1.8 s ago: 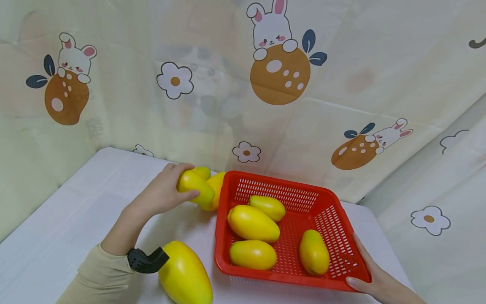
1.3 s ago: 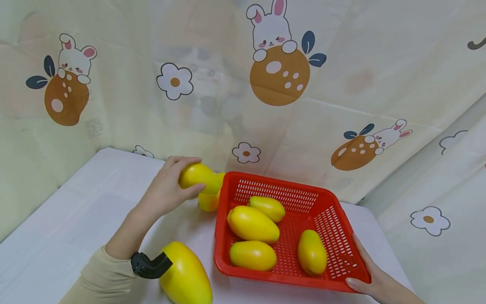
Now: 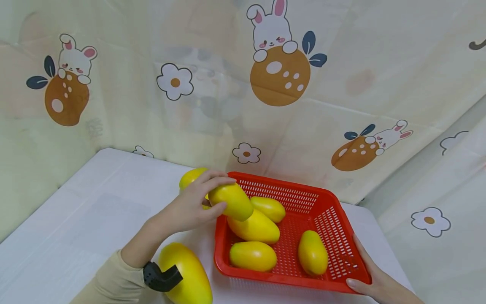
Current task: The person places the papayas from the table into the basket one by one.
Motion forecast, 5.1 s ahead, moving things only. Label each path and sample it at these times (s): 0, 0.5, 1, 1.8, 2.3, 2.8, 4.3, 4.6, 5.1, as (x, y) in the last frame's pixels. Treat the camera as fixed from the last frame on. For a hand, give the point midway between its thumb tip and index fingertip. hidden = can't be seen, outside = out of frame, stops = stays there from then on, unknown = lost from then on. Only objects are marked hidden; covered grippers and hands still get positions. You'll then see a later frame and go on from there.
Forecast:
medium yellow papaya: (231, 200) (241, 213) (250, 227) (263, 234) (275, 235) (292, 251) stops
left hand: (239, 192) (251, 209) (262, 226) (273, 238) (271, 243) (270, 240) (206, 227) (206, 238) (205, 248)

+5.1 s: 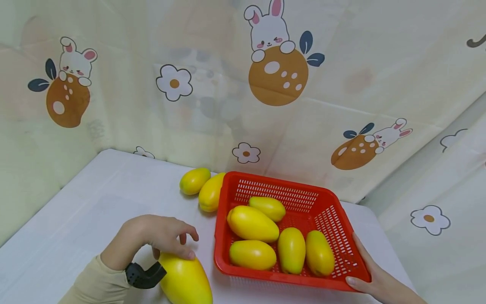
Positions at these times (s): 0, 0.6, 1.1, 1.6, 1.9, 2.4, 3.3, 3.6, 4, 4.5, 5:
large yellow papaya: (185, 277) (185, 278) (177, 259) (180, 243) (191, 237) (199, 240) (195, 238) (188, 228) (186, 223) (188, 224) (186, 219)
left hand: (205, 247) (204, 251) (195, 230) (191, 216) (195, 221) (211, 220) (211, 218) (203, 210) (201, 205) (201, 214) (202, 210)

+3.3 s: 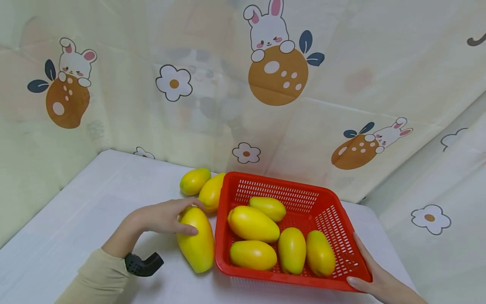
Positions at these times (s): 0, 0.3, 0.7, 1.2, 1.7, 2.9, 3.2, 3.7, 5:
large yellow papaya: (195, 239) (188, 228) (186, 223) (188, 224) (186, 219) (181, 208) (182, 202) (184, 188) (216, 188)
left hand: (211, 218) (203, 210) (201, 206) (201, 214) (202, 211) (199, 206) (200, 199) (200, 183) (227, 186)

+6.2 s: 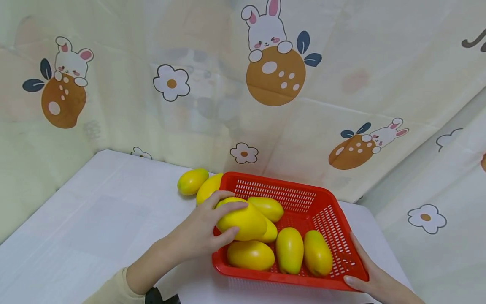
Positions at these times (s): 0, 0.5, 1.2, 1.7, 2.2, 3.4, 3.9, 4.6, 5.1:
large yellow papaya: (241, 220) (249, 227) (262, 231) (283, 231) stops
left hand: (251, 215) (259, 231) (264, 237) (264, 241) (264, 238) (195, 167) (198, 167) (200, 177) (201, 182)

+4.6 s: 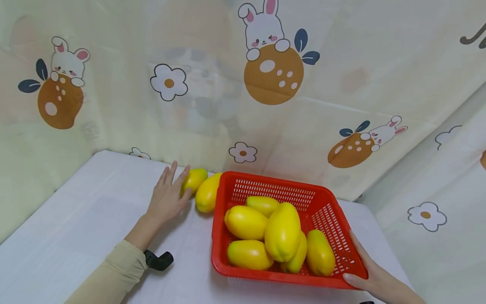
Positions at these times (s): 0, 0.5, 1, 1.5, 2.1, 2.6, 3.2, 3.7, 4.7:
small yellow-green papaya: (192, 181) (192, 181) (191, 182) (188, 184) (182, 177) (176, 169) (173, 162) (174, 159) (186, 157)
left hand: (199, 176) (200, 182) (201, 184) (199, 184) (193, 178) (186, 171) (184, 165) (185, 162) (197, 162)

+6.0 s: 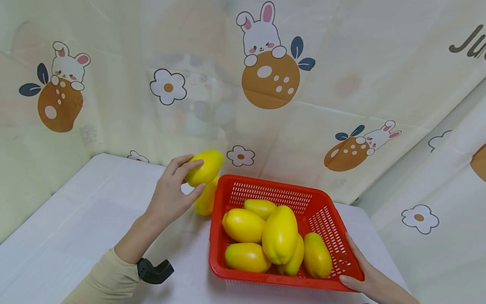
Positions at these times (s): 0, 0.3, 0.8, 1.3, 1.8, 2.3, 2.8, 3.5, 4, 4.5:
small yellow-green papaya: (204, 168) (211, 173) (225, 188) (232, 202) (237, 213) (243, 221) (247, 220) (239, 233) stops
left hand: (213, 174) (219, 179) (229, 193) (237, 205) (242, 215) (248, 225) (252, 229) (244, 203) (212, 184) (225, 204)

